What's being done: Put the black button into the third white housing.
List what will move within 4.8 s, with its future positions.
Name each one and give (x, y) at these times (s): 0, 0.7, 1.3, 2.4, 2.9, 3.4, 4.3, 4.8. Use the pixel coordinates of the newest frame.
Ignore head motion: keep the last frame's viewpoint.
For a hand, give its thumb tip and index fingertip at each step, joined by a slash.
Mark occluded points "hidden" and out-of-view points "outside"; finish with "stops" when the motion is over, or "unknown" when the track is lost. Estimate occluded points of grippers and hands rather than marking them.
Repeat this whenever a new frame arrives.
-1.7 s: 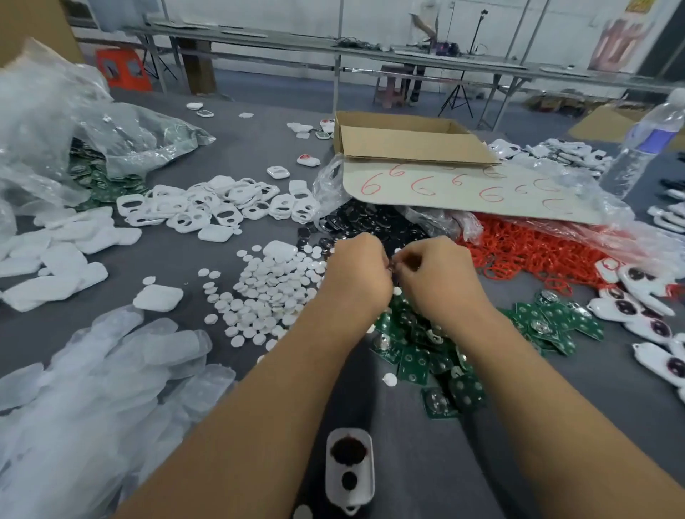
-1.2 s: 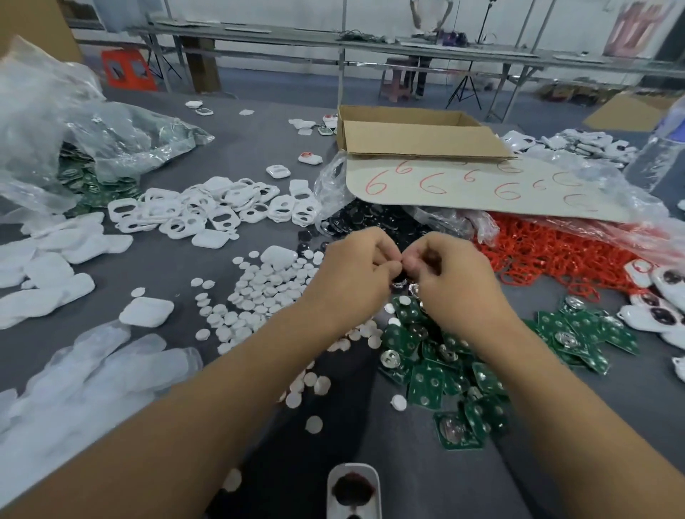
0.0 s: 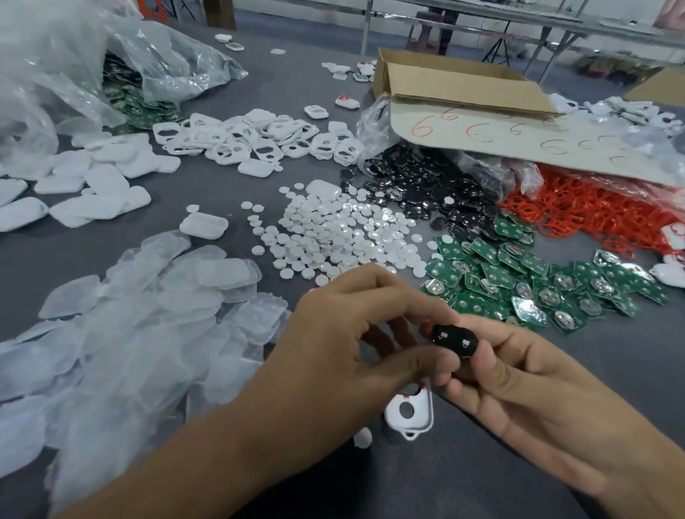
black oval button: (454, 340) (427, 335) (397, 385) (402, 389) stops
small white round button: (363, 438) (363, 438) (363, 438) (363, 438) hidden hidden (394, 377) (430, 343)
left hand: (452, 356)/(453, 314) (439, 364)/(433, 308) (420, 455)/(438, 319) (383, 404)/(403, 331) (385, 361)/(402, 325) (427, 445)/(447, 327) (419, 440)/(444, 328) (422, 348)/(416, 314)
right hand: (472, 342)/(420, 321) (438, 378)/(428, 326) (407, 401)/(401, 389) (408, 369)/(413, 364) (385, 407)/(391, 406) (444, 365)/(434, 347) (397, 404)/(395, 387) (441, 344)/(439, 336)

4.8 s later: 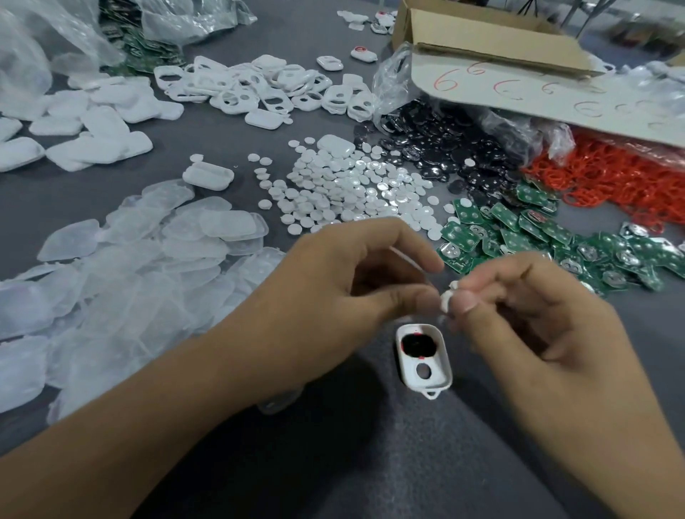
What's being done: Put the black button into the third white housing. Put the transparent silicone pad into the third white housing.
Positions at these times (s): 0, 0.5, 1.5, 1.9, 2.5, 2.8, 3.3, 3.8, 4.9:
small white round button: (447, 301) (454, 294) (428, 375) stops
transparent silicone pad: hidden hidden hidden hidden hidden hidden hidden (339, 212) (426, 286)
left hand: (438, 307)/(434, 271) (452, 289)/(442, 267) (449, 426)/(463, 299) (436, 414)/(426, 281) (441, 416)/(434, 271) (445, 425)/(454, 267) (231, 190)/(253, 178) (331, 206)/(327, 185) (417, 279)/(413, 230)
right hand: (460, 302)/(458, 294) (461, 305)/(455, 282) (415, 378)/(429, 360) (415, 351)/(429, 342) (420, 365)/(401, 363) (433, 339)/(426, 338) (249, 279)/(244, 259) (346, 210)/(335, 215) (459, 308)/(465, 311)

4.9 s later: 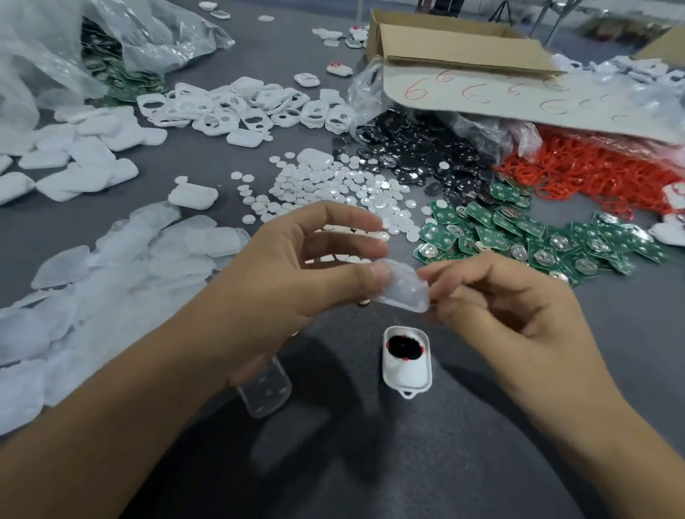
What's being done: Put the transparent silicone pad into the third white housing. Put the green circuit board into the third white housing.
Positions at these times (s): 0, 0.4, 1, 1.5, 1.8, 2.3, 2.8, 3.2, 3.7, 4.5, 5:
transparent silicone pad: (400, 286) (401, 314) (409, 354) (403, 359) stops
green circuit board: hidden hidden hidden hidden hidden hidden hidden hidden (483, 264) (408, 288) (416, 305)
left hand: (385, 279)/(382, 234) (410, 299)/(406, 245) (427, 430)/(446, 295) (421, 401)/(436, 291) (426, 404)/(435, 293) (418, 407)/(424, 302) (412, 405)/(396, 359) (436, 368)/(417, 308) (465, 274)/(485, 248) (400, 271)/(398, 234) (438, 447)/(441, 271)
right hand: (432, 304)/(435, 306) (412, 314)/(425, 277) (415, 333)/(422, 334) (407, 337)/(411, 338) (392, 350)/(411, 333) (409, 365)/(412, 350) (407, 378)/(407, 359) (475, 294)/(486, 248) (489, 263)/(473, 259) (405, 299)/(417, 276) (429, 301)/(428, 291)

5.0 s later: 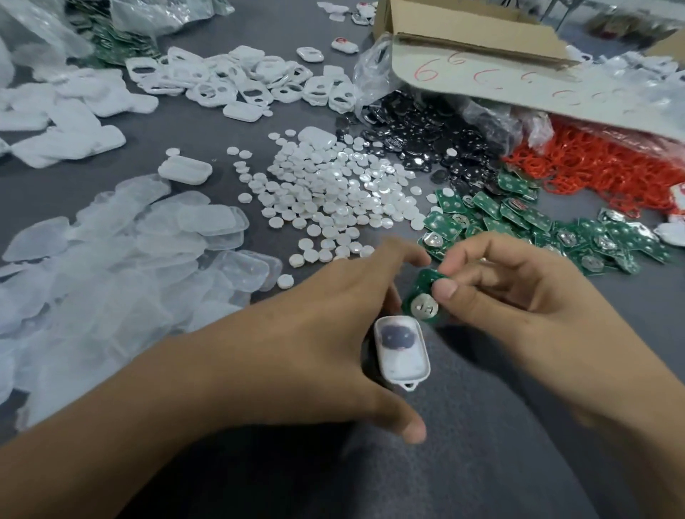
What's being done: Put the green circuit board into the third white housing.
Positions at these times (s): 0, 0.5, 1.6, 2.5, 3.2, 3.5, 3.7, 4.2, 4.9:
green circuit board: (425, 296) (405, 341) (405, 349) stops
left hand: (443, 447)/(453, 261) (412, 400)/(435, 251) (412, 394)/(430, 265) (418, 393)/(434, 277) (416, 400)/(423, 322) (415, 401)/(424, 323) (415, 400)/(424, 321) (415, 397)/(424, 318) (416, 400)/(422, 307)
right hand: (439, 293)/(437, 282) (411, 322)/(412, 323) (399, 375)/(409, 352) (405, 385)/(409, 354) (411, 382)/(416, 354) (409, 376)/(412, 353) (407, 375)/(411, 355) (409, 381)/(405, 358) (406, 378)/(409, 350)

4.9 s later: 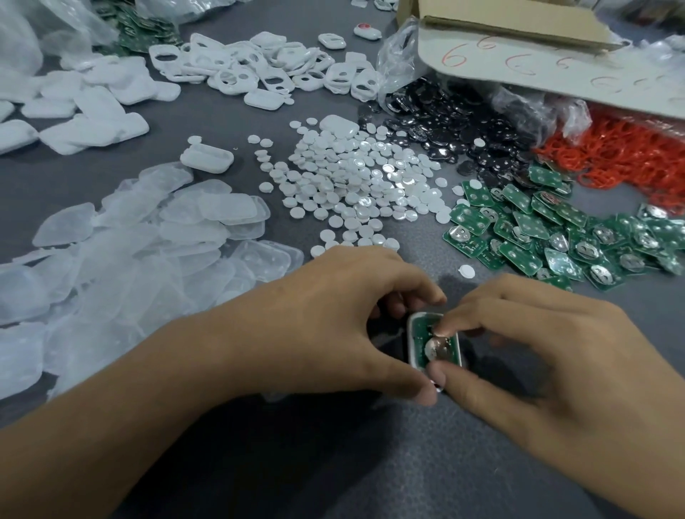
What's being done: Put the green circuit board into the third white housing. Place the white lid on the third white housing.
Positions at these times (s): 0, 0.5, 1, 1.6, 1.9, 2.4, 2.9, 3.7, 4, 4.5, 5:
white plastic lid: hidden hidden (105, 125) (299, 113) (548, 229) (503, 273) (479, 275) (445, 346) (440, 350) (432, 347) (437, 342)
left hand: (442, 399)/(449, 303) (231, 151)/(230, 136) (92, 144)/(88, 117) (308, 118)/(310, 109) (529, 227)/(547, 208) (483, 284)/(500, 261) (457, 300)/(485, 240) (436, 407)/(485, 240) (430, 400)/(473, 245) (436, 390)/(470, 270) (442, 393)/(476, 271)
right hand: (433, 375)/(436, 347) (243, 180)/(226, 156) (109, 128)/(107, 122) (311, 137)/(304, 109) (570, 247)/(573, 223) (490, 297)/(503, 250) (471, 319)/(493, 238) (444, 388)/(442, 324) (442, 389)/(429, 335) (453, 380)/(438, 362) (441, 393)/(444, 316)

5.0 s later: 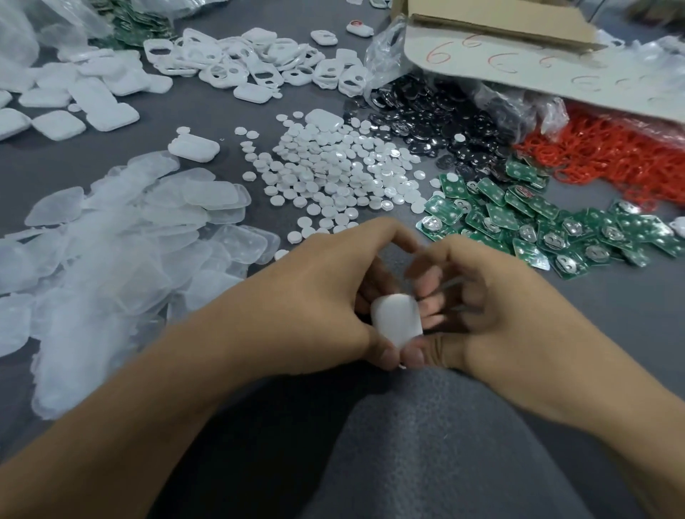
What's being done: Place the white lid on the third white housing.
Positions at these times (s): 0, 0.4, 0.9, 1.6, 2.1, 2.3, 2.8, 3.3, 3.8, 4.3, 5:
white key fob housing: (397, 326) (414, 293) (414, 254) (429, 266) (423, 269) (411, 255) (416, 274) (417, 278) (424, 265) (422, 271) (433, 272)
white plastic lid: (397, 320) (414, 288) (415, 249) (430, 263) (424, 267) (410, 252) (418, 270) (417, 274) (424, 261) (423, 266) (434, 267)
left hand: (401, 367)/(434, 254) (423, 300)/(423, 275) (414, 251)/(407, 237) (438, 258)/(436, 250) (434, 260)/(432, 251) (425, 253)/(429, 217) (420, 275)/(434, 253) (426, 272)/(441, 253) (439, 280)/(444, 238) (414, 282)/(435, 251) (395, 303)/(447, 265)
right hand: (400, 368)/(403, 296) (414, 298)/(417, 259) (428, 281)/(437, 235) (453, 262)/(430, 245) (437, 263)/(425, 253) (421, 260)/(422, 251) (432, 268)/(438, 272) (426, 259)/(443, 273) (436, 261)/(443, 258) (420, 272)/(433, 253) (437, 277)/(430, 247)

